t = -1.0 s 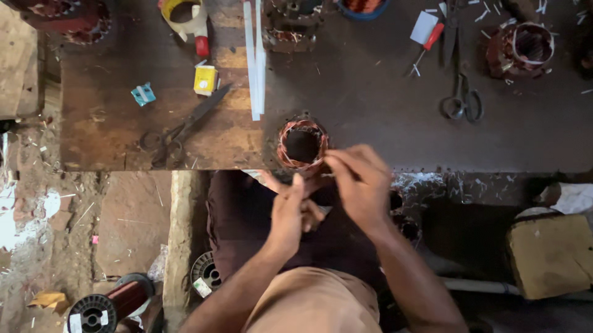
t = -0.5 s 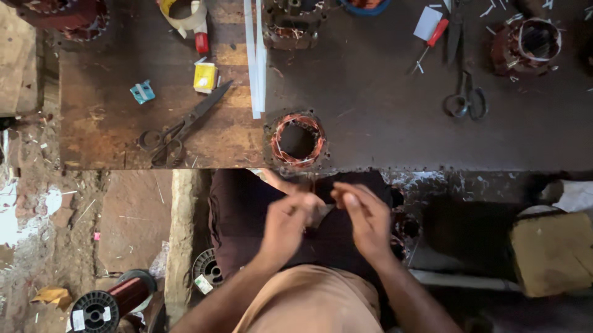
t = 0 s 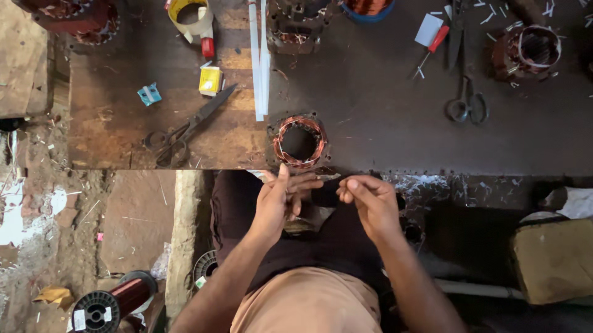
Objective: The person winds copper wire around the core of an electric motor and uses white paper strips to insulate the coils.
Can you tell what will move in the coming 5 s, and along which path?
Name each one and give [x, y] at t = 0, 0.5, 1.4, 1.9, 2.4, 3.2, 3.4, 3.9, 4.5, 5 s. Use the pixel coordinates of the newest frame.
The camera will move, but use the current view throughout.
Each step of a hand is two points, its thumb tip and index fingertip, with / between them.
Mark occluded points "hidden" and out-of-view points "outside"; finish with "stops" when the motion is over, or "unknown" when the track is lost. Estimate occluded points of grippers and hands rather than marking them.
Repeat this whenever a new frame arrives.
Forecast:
left hand: [282, 165]/[314, 176] [290, 172]/[314, 183] [305, 196]/[312, 187] [302, 195]/[308, 184] [296, 205]/[311, 186] [284, 202]/[272, 178] [273, 188]/[263, 162] [298, 181]/[317, 184] [328, 214]/[334, 218] [285, 172]/[312, 180]
right hand: [353, 181]/[343, 181] [321, 222]/[318, 215] [328, 224]/[330, 218] [324, 209]/[324, 204] [320, 203]/[319, 197] [327, 180]/[328, 165] [315, 201]/[314, 190] [342, 161]/[339, 154] [332, 193]/[327, 182] [324, 215]/[321, 212]

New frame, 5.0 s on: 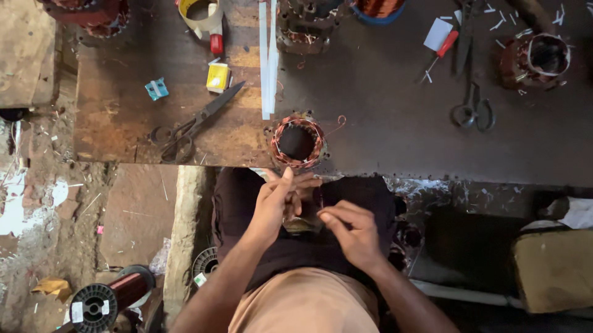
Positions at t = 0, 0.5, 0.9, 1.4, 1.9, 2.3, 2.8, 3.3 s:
left hand: [287, 171]/[314, 180] [296, 181]/[310, 185] [308, 216]/[311, 218] [298, 193]/[305, 185] [297, 193]/[304, 182] [295, 193]/[303, 181] [293, 196]/[308, 186] [287, 187]/[288, 179]
right hand: [324, 216]/[322, 213] [310, 224]/[310, 219] [297, 206]/[300, 195] [328, 219]/[330, 212] [318, 207]/[318, 201] [303, 200]/[304, 194] [318, 209]/[317, 206] [343, 188]/[337, 186]

